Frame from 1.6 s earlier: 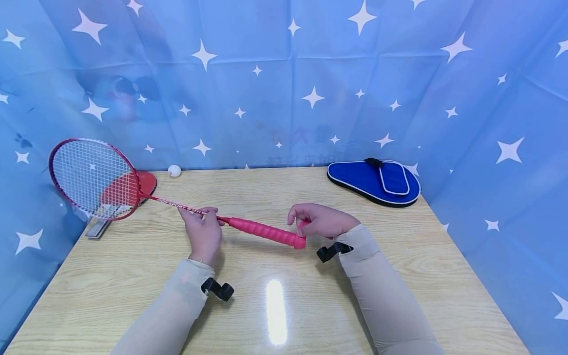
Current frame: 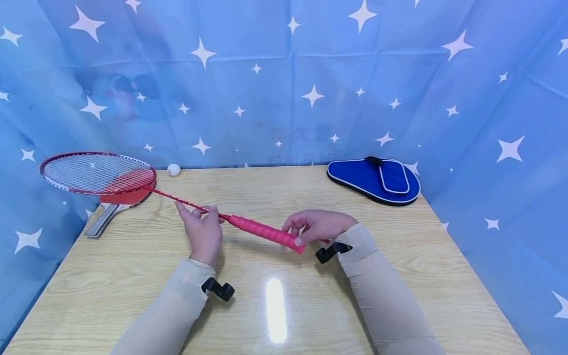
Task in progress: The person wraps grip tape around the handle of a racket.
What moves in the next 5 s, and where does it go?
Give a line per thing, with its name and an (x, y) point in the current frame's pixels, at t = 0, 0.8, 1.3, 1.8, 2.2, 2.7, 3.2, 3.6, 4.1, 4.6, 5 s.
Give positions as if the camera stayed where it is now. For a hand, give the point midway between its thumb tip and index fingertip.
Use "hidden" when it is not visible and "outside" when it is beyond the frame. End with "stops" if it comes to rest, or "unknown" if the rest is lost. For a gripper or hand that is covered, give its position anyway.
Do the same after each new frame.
right hand: (295, 241) (298, 239) (302, 233) (305, 232) (304, 231) (299, 237) (300, 238) (302, 242) (302, 238) stops

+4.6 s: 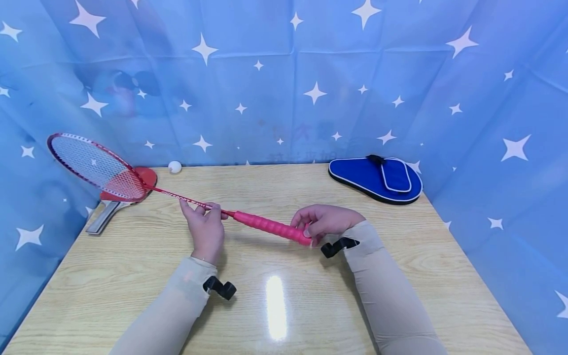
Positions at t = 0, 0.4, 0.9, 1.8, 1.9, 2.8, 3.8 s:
red badminton racket: (178, 196) (175, 197) (173, 199) (210, 199) (214, 201) (256, 201) (264, 216)
pink grip tape: (273, 227) (274, 224) (276, 221) (309, 205) (314, 205) (355, 204) (351, 215)
left hand: (203, 200) (204, 200) (203, 202) (200, 198) (196, 201) (122, 202) (149, 230)
right hand: (305, 234) (306, 233) (305, 224) (342, 202) (347, 201) (391, 198) (385, 214)

